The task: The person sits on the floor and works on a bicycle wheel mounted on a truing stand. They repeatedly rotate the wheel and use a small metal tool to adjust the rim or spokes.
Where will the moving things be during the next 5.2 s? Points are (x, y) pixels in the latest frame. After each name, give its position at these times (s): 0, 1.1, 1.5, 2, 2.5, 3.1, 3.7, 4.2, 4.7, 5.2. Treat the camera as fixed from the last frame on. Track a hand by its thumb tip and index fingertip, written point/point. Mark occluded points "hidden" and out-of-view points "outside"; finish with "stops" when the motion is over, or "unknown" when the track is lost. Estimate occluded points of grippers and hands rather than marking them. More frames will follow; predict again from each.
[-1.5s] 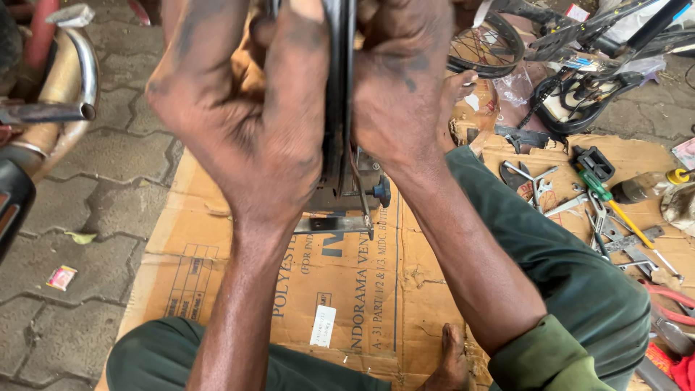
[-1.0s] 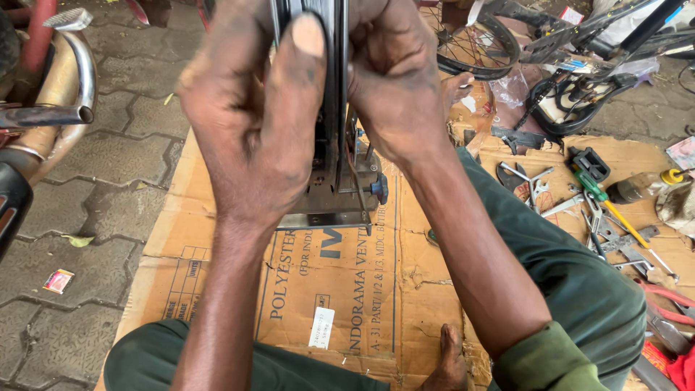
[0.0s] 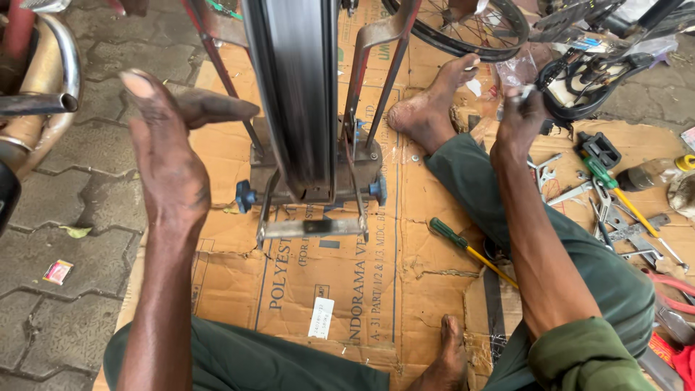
black bicycle wheel rim: (295, 81) (289, 86) (288, 86) (292, 86) (286, 87) (285, 87) (285, 90) (284, 76) (281, 62) (297, 72)
round silver spoke wrench: (526, 93) (479, 117) (480, 117) (479, 117) (478, 117) (476, 118) (477, 120) (499, 108) (376, 124) hidden
left hand: (133, 100)/(237, 112) (290, 130)/(258, 146) (292, 136)/(261, 150) (303, 141)/(266, 159) (309, 164)/(295, 173) (263, 173)/(255, 137) (309, 177)/(296, 166) (316, 193)/(315, 177) (307, 198)/(306, 186) (307, 167)/(287, 148)
right hand: (499, 91)/(502, 92) (468, 114)/(466, 116) (467, 115)/(465, 117) (467, 115)/(466, 119) (465, 116)/(465, 119) (465, 117)/(464, 122) (463, 118)/(463, 124) (484, 101)/(484, 110) (363, 152)/(394, 102) (335, 133)/(335, 73)

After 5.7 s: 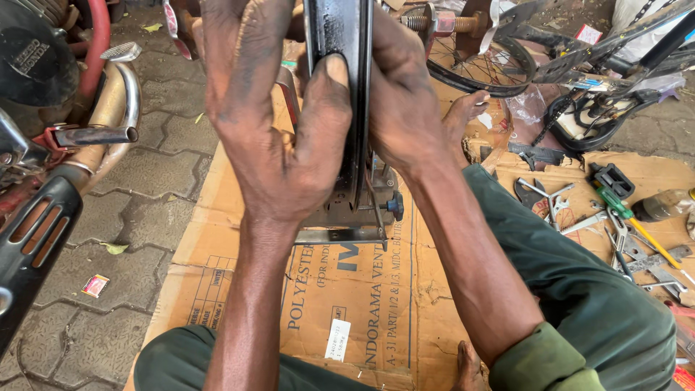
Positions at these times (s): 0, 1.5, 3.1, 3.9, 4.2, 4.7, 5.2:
black bicycle wheel rim: (341, 81) (361, 94) (339, 98) (331, 97) (354, 109) (345, 110) (350, 106)
left hand: (334, 70)/outside (335, 34)/(341, 35) (326, 167)/(300, 115) (326, 134)/(294, 75) (325, 69)/(307, 34) (311, 37)/(312, 35) (309, 20)/(316, 46)
right hand: (326, 49)/(316, 16) (362, 56)/(371, 9) (386, 46)/(366, 13) unknown

